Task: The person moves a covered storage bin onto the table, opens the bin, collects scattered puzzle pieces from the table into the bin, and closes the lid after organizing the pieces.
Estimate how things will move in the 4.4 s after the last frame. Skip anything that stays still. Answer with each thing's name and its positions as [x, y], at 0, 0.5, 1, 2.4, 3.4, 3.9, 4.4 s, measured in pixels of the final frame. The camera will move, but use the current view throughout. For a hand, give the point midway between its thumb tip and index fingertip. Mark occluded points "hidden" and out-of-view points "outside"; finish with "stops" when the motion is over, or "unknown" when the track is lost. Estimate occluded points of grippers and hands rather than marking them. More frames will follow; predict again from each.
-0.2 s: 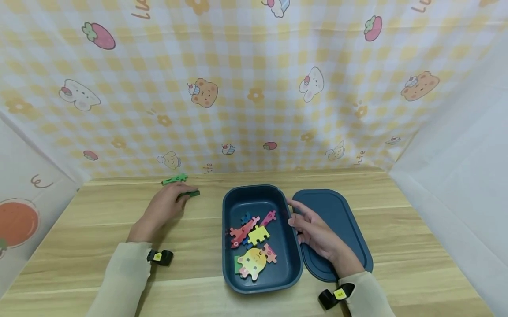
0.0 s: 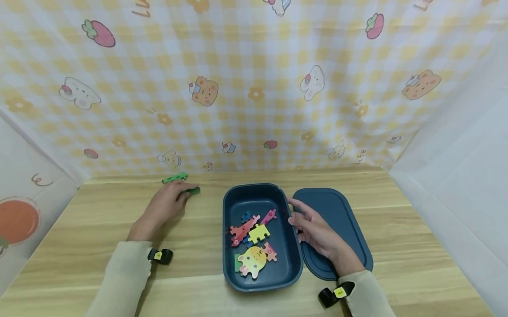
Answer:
dark green puzzle piece: [192, 191] [195, 190] [199, 191] [232, 205] [252, 215] [255, 219] [257, 222]
left hand: [188, 191] [192, 190] [196, 192] [232, 207] [253, 219] [254, 222] [255, 222]

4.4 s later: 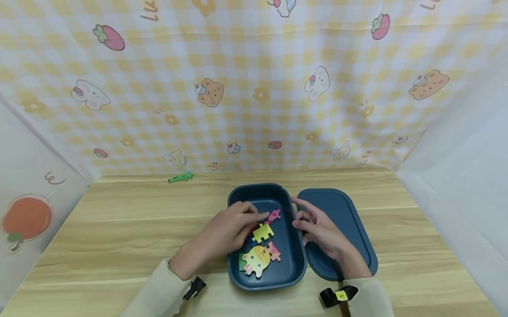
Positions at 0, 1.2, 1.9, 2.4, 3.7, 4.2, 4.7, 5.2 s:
dark green puzzle piece: [261, 221] [275, 242] stops
light green puzzle piece: [181, 177] hidden [185, 177] [183, 180] [181, 186] [189, 186] [195, 187] [201, 189]
left hand: [260, 222] [198, 179] [185, 177] [183, 181] [178, 187] [186, 186] [193, 189] [200, 191]

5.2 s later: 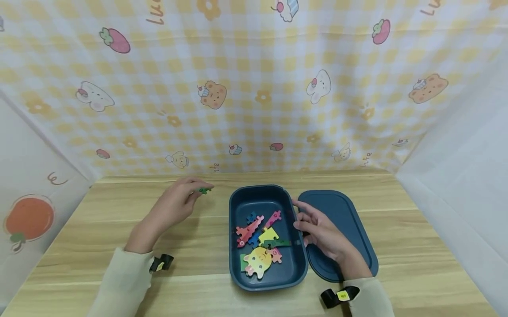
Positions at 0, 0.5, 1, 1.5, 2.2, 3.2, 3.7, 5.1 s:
light green puzzle piece: [203, 190] [208, 191] [212, 194] [223, 198] [238, 206] [260, 222] [266, 227] [275, 235]
left hand: [202, 191] [207, 192] [212, 195] [223, 199] [239, 208] [258, 225] [263, 228] [227, 217]

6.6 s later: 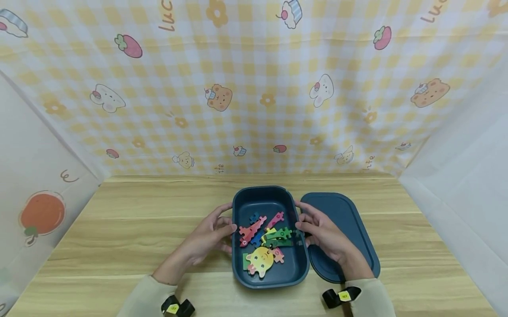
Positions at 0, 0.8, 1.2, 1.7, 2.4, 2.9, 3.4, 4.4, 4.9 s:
right hand: [293, 212] [293, 213] [293, 213] [297, 213] [341, 209] [358, 219] [359, 222] [363, 219] [361, 216]

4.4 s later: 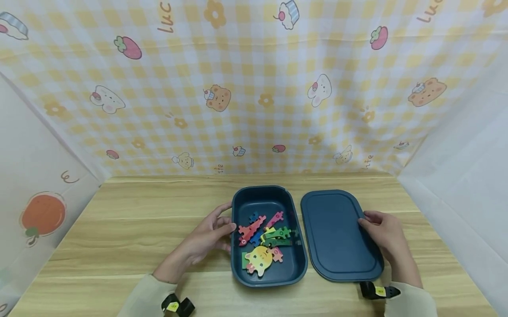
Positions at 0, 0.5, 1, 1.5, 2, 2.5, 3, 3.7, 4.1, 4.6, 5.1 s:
dark blue bin lid: [341, 234] [343, 237] [345, 229] [345, 222] [332, 224] [312, 229] [295, 232] [282, 233] [275, 234] [268, 234] [268, 234]
right hand: [362, 218] [359, 215] [363, 210] [364, 203] [348, 204] [326, 204] [311, 204] [299, 214] [293, 215] [286, 215] [286, 214]

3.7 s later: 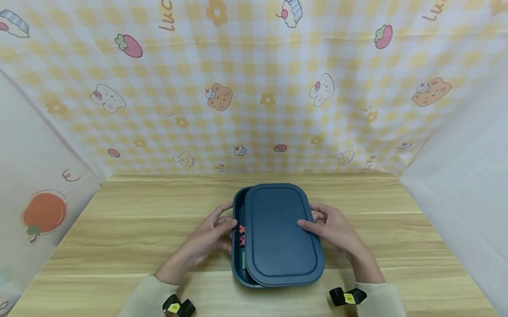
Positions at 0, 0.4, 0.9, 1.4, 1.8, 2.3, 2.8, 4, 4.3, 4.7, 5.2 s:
dark blue bin lid: [283, 233] [276, 234] [269, 235] stops
left hand: [232, 213] [234, 213] [235, 215] [235, 216] [235, 215] [236, 214] [245, 216] unknown
right hand: [300, 215] [294, 215] [287, 215] [287, 215] [288, 210] [289, 205] [281, 207] [281, 206] unknown

